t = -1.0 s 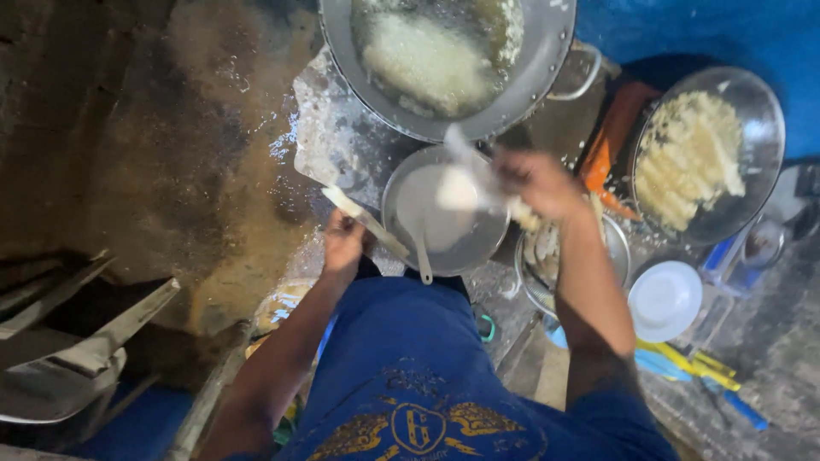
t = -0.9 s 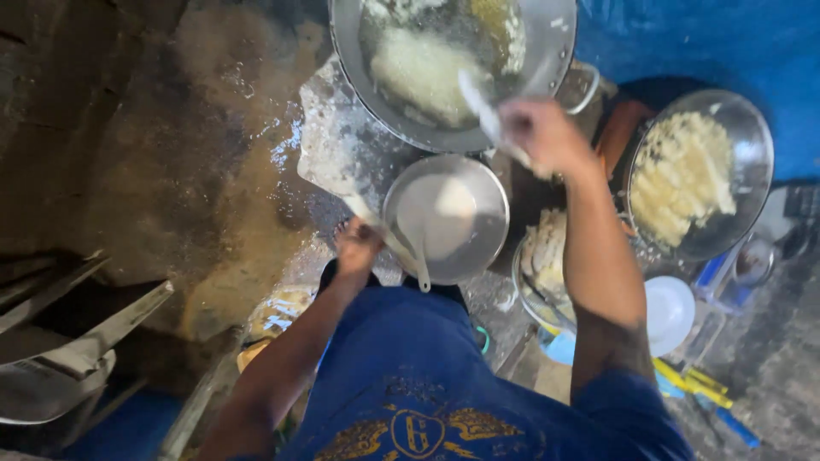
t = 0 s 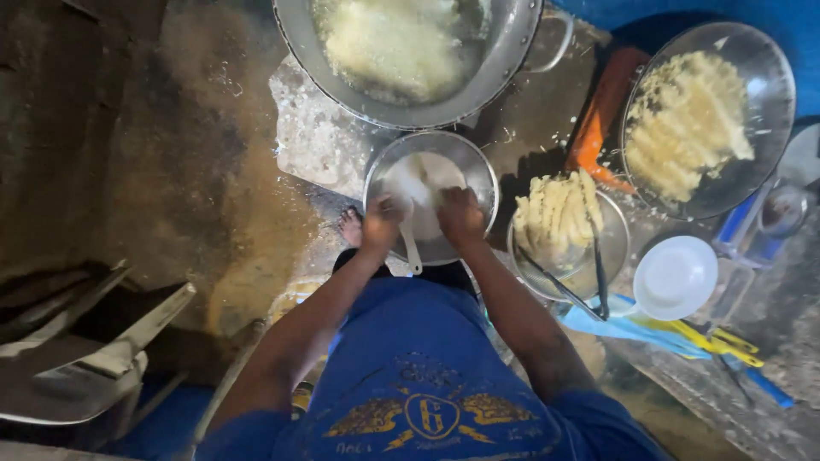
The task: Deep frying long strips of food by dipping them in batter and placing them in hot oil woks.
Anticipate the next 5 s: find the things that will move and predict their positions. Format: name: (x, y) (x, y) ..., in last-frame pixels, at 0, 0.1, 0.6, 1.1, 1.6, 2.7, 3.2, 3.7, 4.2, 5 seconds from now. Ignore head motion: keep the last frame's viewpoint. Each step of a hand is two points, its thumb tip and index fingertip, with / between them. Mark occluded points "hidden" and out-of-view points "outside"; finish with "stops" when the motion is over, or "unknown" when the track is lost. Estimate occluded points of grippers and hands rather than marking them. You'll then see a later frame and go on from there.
long pale food strip: (413, 187) (426, 182) (432, 195) (431, 229) (414, 4) outside outside outside hidden hidden
pale battered food strip: hidden hidden hidden hidden hidden hidden hidden (531, 228) (435, 222) (435, 179)
pale battered food strip: hidden hidden hidden hidden hidden hidden hidden (522, 220) (418, 215) (333, 237)
left hand: (400, 203)/(394, 196) (381, 212)/(372, 201) (317, 228)/(308, 215) (308, 216)/(300, 205) (284, 214)/(277, 210) (332, 186)/(330, 175) (357, 191)/(355, 185) (458, 216)/(461, 191) (426, 202)/(427, 194) (342, 229)/(339, 218)
right hand: (440, 206)/(443, 194) (433, 203)/(435, 191) (436, 201)/(439, 186) (431, 217)/(429, 210) (440, 30)/(430, 29) (490, 230)/(502, 219) (544, 226)/(563, 213) (516, 233)/(530, 217) (437, 217)/(434, 198) (434, 198)/(443, 182)

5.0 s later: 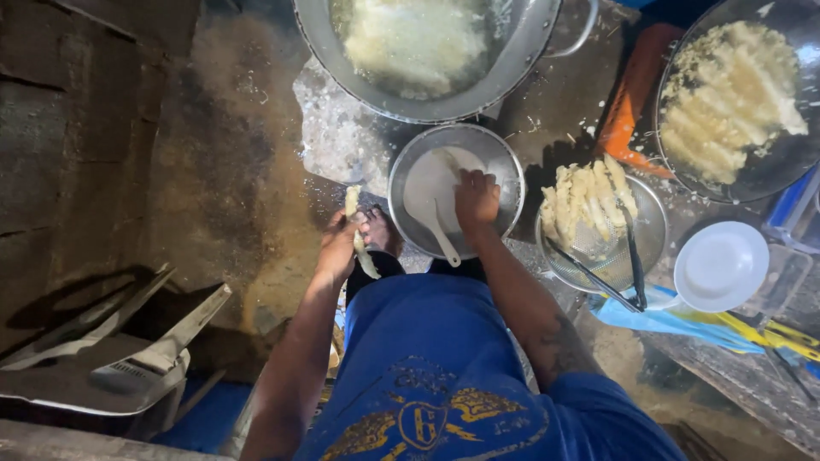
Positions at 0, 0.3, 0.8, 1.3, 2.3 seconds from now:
pale battered food strip: (456, 170) (447, 172) (462, 191) (455, 207) outside
pale battered food strip: (356, 230) (347, 234) (353, 231) (356, 224) (431, 208)
left hand: (365, 222)/(361, 212) (356, 223)/(353, 214) (361, 217)/(358, 209) (364, 207)/(361, 200) (432, 197)/(435, 192)
right hand: (455, 189)/(464, 173) (449, 193)/(457, 178) (461, 191)/(463, 179) (452, 206)/(450, 187) outside

